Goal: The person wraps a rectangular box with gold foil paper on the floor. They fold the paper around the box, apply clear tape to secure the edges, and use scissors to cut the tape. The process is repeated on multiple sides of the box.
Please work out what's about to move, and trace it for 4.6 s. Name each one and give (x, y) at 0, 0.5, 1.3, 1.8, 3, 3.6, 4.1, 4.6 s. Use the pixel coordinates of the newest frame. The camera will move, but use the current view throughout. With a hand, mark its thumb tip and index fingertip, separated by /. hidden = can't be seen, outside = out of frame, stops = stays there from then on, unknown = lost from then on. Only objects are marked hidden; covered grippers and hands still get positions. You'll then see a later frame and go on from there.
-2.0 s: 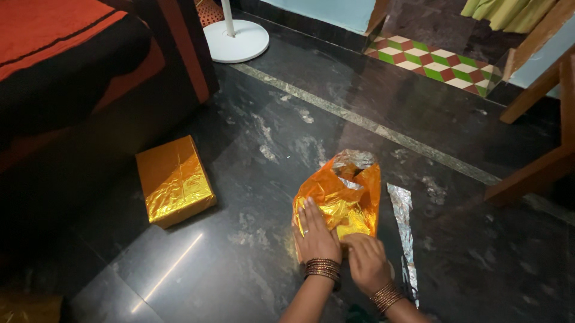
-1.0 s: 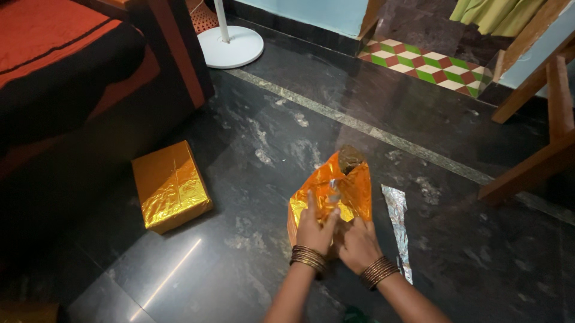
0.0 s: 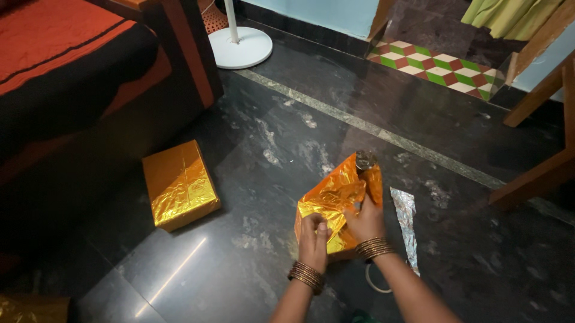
gold foil wrapping paper around a box: (341, 206) (339, 210) (333, 214) stops
left hand: (322, 222)/(323, 216) (333, 239)/(342, 221) (347, 218)/(350, 196) (329, 219)/(338, 198) (330, 237)/(327, 228) (327, 242)/(333, 218) (333, 245)/(332, 226) (334, 246)/(337, 226)
right hand: (345, 209)/(356, 193) (374, 212)/(396, 200) (363, 233)/(360, 218) (356, 238)/(344, 224) (355, 241)/(333, 220) (364, 246)/(338, 223) (347, 232)/(345, 224) (350, 230)/(347, 224)

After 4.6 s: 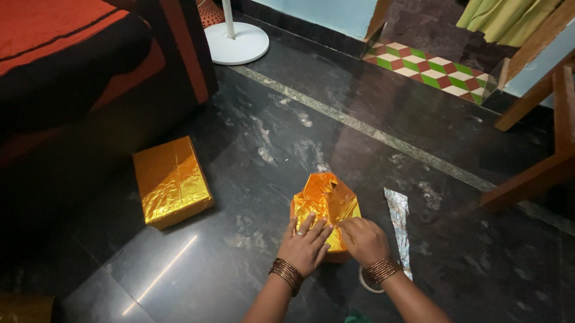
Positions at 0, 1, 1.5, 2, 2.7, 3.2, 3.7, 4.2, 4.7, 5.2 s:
left hand: (327, 246)/(330, 226) (316, 240)/(325, 219) (308, 223)/(296, 198) (323, 222)/(304, 195) (328, 226)/(324, 201) (309, 198)/(302, 182) (317, 175)/(318, 174) (328, 236)/(334, 218) (332, 227)/(338, 214) (334, 227)/(326, 217)
right hand: (343, 230)/(340, 224) (374, 252)/(367, 243) (331, 264)/(338, 221) (333, 243)/(352, 214) (353, 220)/(357, 208) (336, 225)/(350, 210) (335, 227)/(352, 212) (345, 229)/(358, 211) (349, 227)/(352, 212) (339, 229)/(339, 213)

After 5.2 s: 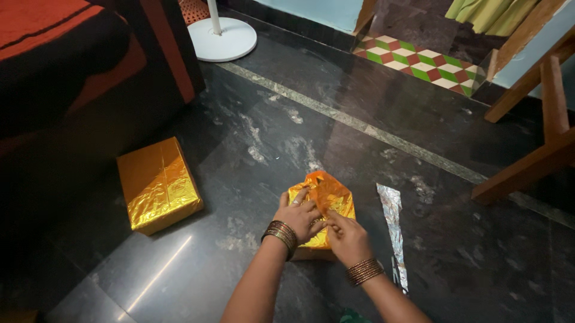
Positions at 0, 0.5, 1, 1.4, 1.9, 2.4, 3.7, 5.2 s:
roll of clear tape: (370, 273) (370, 273) (370, 273) (370, 273) (370, 273) (370, 273) (369, 269) (339, 230)
left hand: (325, 224)/(317, 215) (317, 212)/(313, 206) (310, 234)/(308, 220) (317, 244)/(328, 222) (315, 236)/(323, 215) (318, 237)/(323, 218) (317, 244)/(322, 236) (332, 227)/(337, 220)
right hand: (329, 227)/(330, 210) (332, 231)/(337, 216) (334, 230)/(335, 218) (346, 229)/(334, 217) (348, 235)/(330, 222) (352, 244)/(331, 224) (373, 283)/(372, 281) (360, 242)/(354, 229)

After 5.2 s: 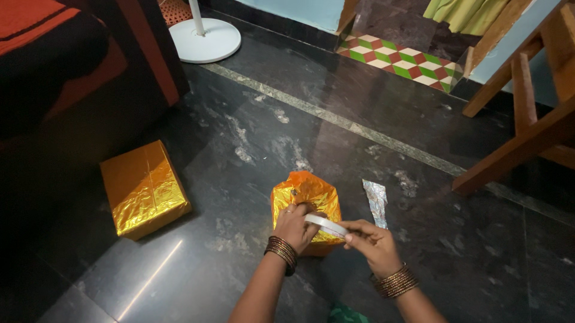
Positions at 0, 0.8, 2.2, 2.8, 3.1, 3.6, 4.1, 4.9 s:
right hand: (347, 237)/(341, 224) (350, 238)/(341, 234) (339, 249)/(326, 232) (331, 228)/(325, 235) (337, 227)/(326, 229) (338, 228)/(328, 232) (333, 228)/(320, 228) (344, 238)/(332, 241)

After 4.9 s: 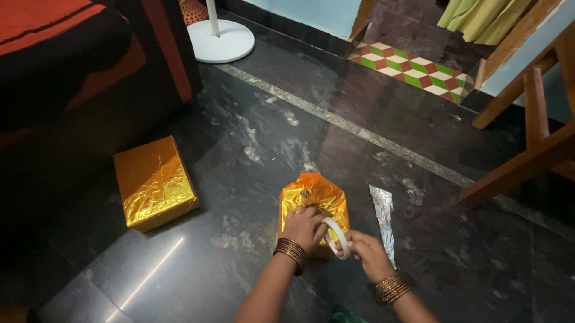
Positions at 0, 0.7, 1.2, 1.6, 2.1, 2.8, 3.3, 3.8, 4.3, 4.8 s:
right hand: (351, 243)/(339, 245) (338, 229)/(329, 234) (348, 252)/(336, 246) (340, 221)/(331, 229) (352, 238)/(341, 238) (351, 232)/(340, 237) (351, 235)/(340, 240) (350, 233)/(342, 229) (345, 248)/(347, 229) (345, 246)/(348, 233)

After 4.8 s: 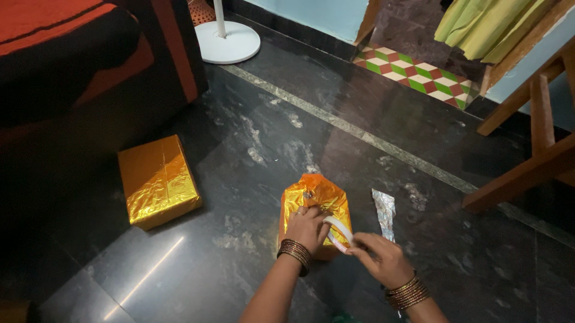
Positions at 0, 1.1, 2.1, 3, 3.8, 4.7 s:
right hand: (350, 249)/(353, 237) (353, 245)/(341, 230) (346, 242)/(340, 233) (351, 244)/(340, 234) (348, 246)/(340, 235) (348, 234)/(346, 228)

